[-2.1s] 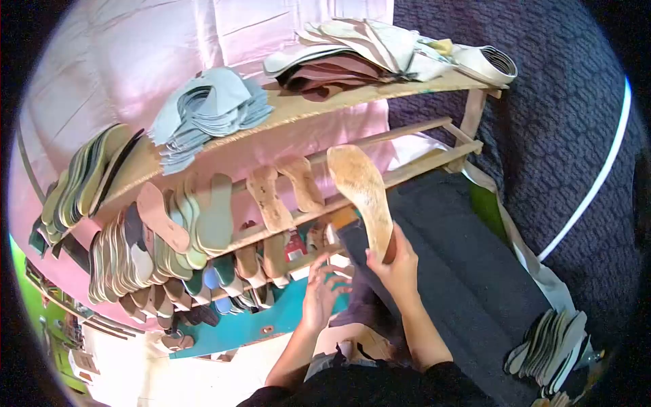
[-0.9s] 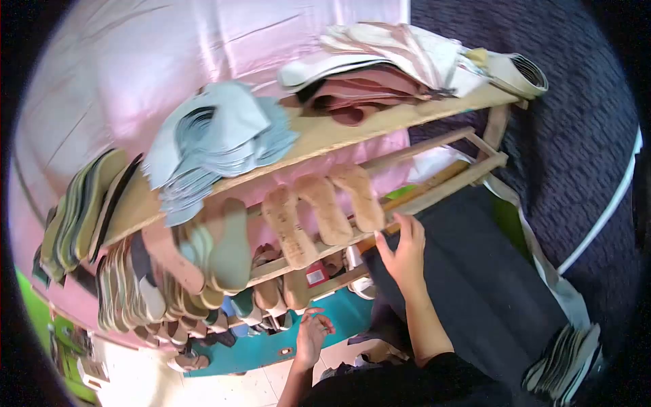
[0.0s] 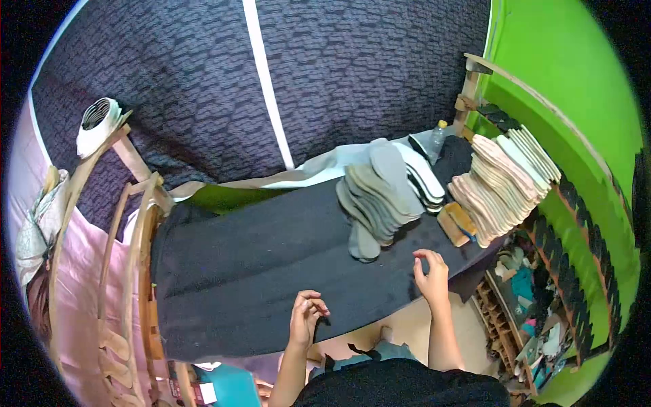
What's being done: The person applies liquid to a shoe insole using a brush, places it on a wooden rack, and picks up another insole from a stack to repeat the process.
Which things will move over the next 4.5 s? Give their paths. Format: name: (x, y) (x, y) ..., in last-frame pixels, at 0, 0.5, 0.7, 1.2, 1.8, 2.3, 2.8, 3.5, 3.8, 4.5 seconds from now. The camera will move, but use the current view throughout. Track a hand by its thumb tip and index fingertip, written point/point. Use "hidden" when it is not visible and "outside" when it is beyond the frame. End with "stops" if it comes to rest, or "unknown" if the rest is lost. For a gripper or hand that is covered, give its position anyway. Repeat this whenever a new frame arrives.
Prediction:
gray insole with tan underside: (396, 179) (396, 179) (396, 179) (397, 176) (395, 180) (397, 233) (396, 233) (406, 243) (409, 245) (420, 245)
left hand: (306, 301)/(316, 295) (390, 271)/(395, 267) (391, 268)/(396, 265) (393, 268)/(396, 264) (389, 275)/(394, 272) (394, 236)/(407, 218) (398, 238)/(427, 223) (408, 250)/(431, 235) (412, 252)/(434, 238) (428, 255)/(437, 244)
right hand: (420, 261)/(419, 254) (413, 220)/(418, 198) (414, 217)/(418, 197) (418, 214)/(419, 200) (431, 197)/(433, 189) (442, 274)/(438, 272) (483, 251)/(490, 232) (482, 225)/(482, 218) (478, 223)/(480, 216) (481, 242)/(480, 233)

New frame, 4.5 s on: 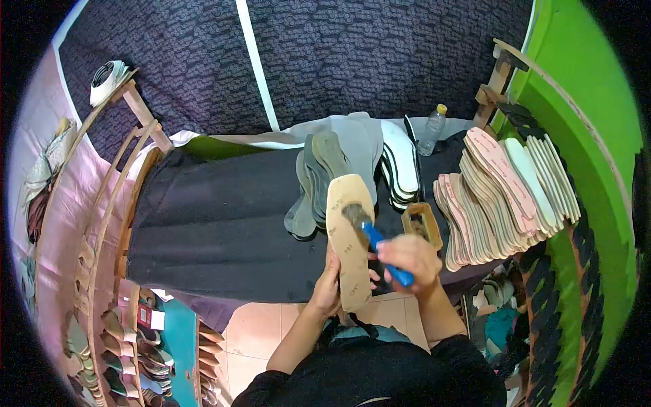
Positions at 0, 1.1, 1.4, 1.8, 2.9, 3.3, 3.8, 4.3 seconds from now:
gray insole with tan underside: (351, 240) (347, 244) (349, 245) (347, 245) (342, 245) (337, 246) (334, 247) (332, 246)
blue-handled brush: (377, 243) (377, 232) (368, 244) (371, 233) (360, 276) (366, 281) (381, 251) (386, 231)
left hand: (333, 253)/(360, 245) (321, 256)/(347, 244) (322, 256)/(343, 245) (323, 258)/(344, 245) (308, 255)/(333, 243) (304, 257)/(332, 243) (304, 259)/(336, 245) (300, 258)/(340, 251)
right hand: (381, 264)/(383, 253) (384, 252)/(382, 238) (374, 261)/(371, 250) (373, 267)/(373, 249) (376, 303)/(364, 285) (379, 290)/(370, 281) (393, 257)/(387, 247) (388, 243)/(396, 227)

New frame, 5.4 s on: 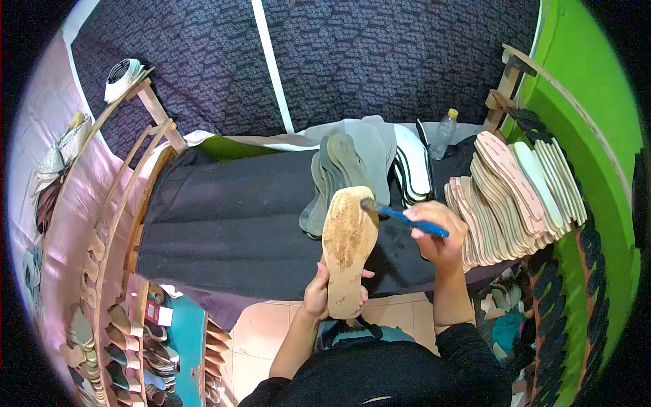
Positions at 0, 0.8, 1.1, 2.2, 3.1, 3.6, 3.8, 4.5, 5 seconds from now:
gray insole with tan underside: (348, 250) (359, 259) (360, 261) (353, 257) (339, 248) (323, 238) stops
blue-handled brush: (404, 218) (409, 220) (417, 233) (413, 239) (399, 232) (363, 277) (426, 241) (442, 221) (357, 266)
left hand: (317, 260)/(358, 256) (327, 270)/(356, 255) (329, 272)/(356, 255) (324, 270)/(347, 252) (310, 262)/(346, 251) (303, 252)/(331, 235) (297, 252)/(330, 236) (297, 254)/(329, 240) (299, 255)/(324, 238)
right hand: (408, 230)/(414, 215) (413, 233)/(416, 223) (431, 255)/(428, 240) (427, 246)/(422, 234) (406, 247)/(407, 237) (372, 289)/(370, 280) (443, 258)/(443, 239) (451, 224)/(450, 214) (363, 287)/(362, 274)

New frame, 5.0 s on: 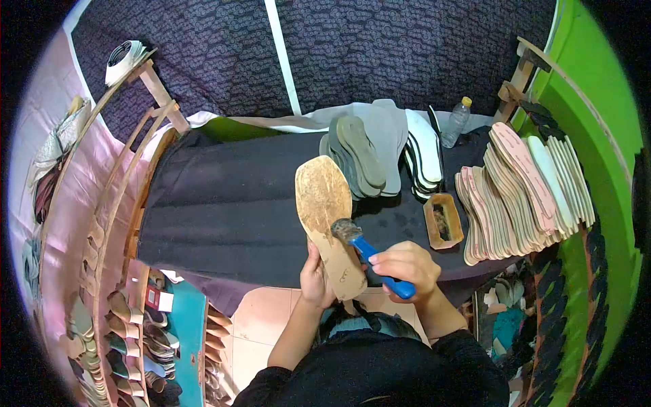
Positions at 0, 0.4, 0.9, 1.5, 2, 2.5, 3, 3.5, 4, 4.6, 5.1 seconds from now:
gray insole with tan underside: (329, 226) (312, 223) (320, 226) (321, 222) (316, 223) (311, 223) (313, 223) (315, 223) (333, 229) (330, 231) (341, 235)
blue-handled brush: (372, 257) (364, 287) (371, 274) (382, 270) (385, 285) (385, 279) (385, 263) (370, 286) (365, 264) (372, 288) (359, 260)
left hand: (306, 242)/(333, 225) (292, 238)/(324, 217) (300, 239)/(333, 220) (303, 235)/(332, 215) (294, 233)/(325, 212) (290, 235)/(318, 212) (292, 233)/(320, 212) (296, 236)/(327, 216) (315, 242)/(343, 225) (314, 244)/(345, 229) (318, 249)/(346, 236)
right hand: (377, 280)/(377, 266) (370, 301)/(366, 294) (378, 284)/(374, 277) (390, 282)/(384, 273) (393, 300)/(388, 289) (392, 288)/(387, 282) (398, 277)/(393, 265) (375, 294)/(371, 288) (375, 280)/(371, 269) (384, 303)/(377, 291) (365, 282)/(366, 271)

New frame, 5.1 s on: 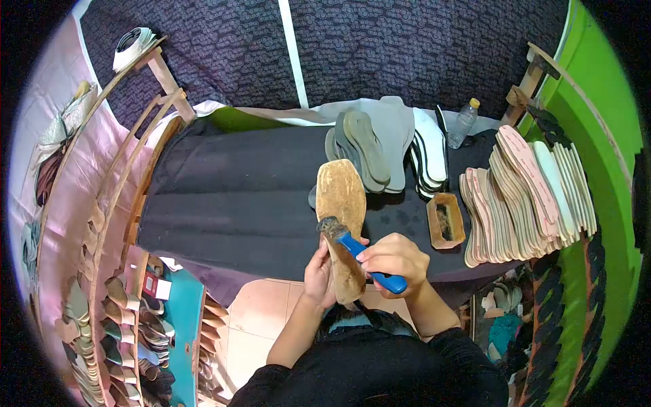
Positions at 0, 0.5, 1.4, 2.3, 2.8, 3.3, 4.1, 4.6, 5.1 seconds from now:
gray insole with tan underside: (343, 229) (322, 222) (299, 222) (316, 217) (329, 219) (302, 223) (139, 212) (98, 188) (103, 192)
blue-handled brush: (361, 253) (359, 299) (358, 299) (467, 233) (450, 227) (446, 232) stops
left hand: (319, 242)/(348, 230) (307, 235)/(334, 220) (280, 236)/(309, 215) (292, 230)/(324, 212) (306, 229)/(340, 217) (282, 235)/(314, 220) (128, 246)/(136, 232) (109, 263)/(117, 253) (108, 263)/(116, 255)
right hand: (366, 276)/(368, 264) (369, 315)/(361, 305) (374, 314)/(363, 306) (479, 237)/(476, 229) (454, 234)/(454, 223) (441, 262)/(461, 243) (155, 243)/(151, 209) (104, 203)/(101, 181) (105, 203)/(106, 181)

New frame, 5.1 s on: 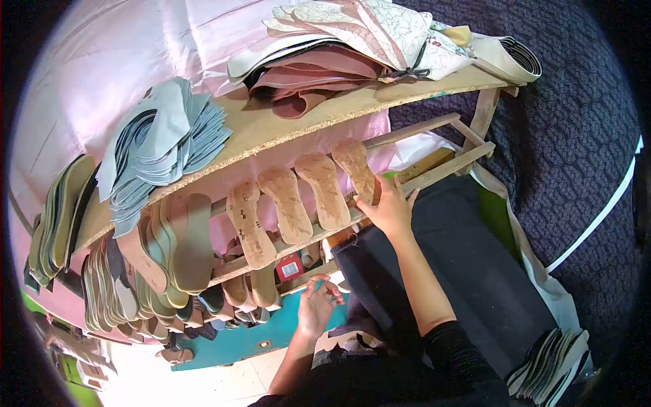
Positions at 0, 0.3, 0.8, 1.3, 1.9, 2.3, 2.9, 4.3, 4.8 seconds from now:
gray insole with tan underside: (358, 173) (356, 174) (371, 178) (371, 178) (371, 178) (371, 178) (371, 178) hidden hidden
gray insole with tan printed underside: (567, 364) (567, 364) (567, 364) (567, 364) (567, 364) (562, 371) (561, 372) outside outside
left hand: (310, 286)/(327, 280) (320, 283)/(336, 278) (392, 288)/(394, 291) (506, 380)/(500, 386) outside outside outside outside outside
right hand: (361, 199)/(382, 174) (357, 203)/(378, 178) (443, 277)/(452, 274) outside (536, 402)/(553, 396) stops

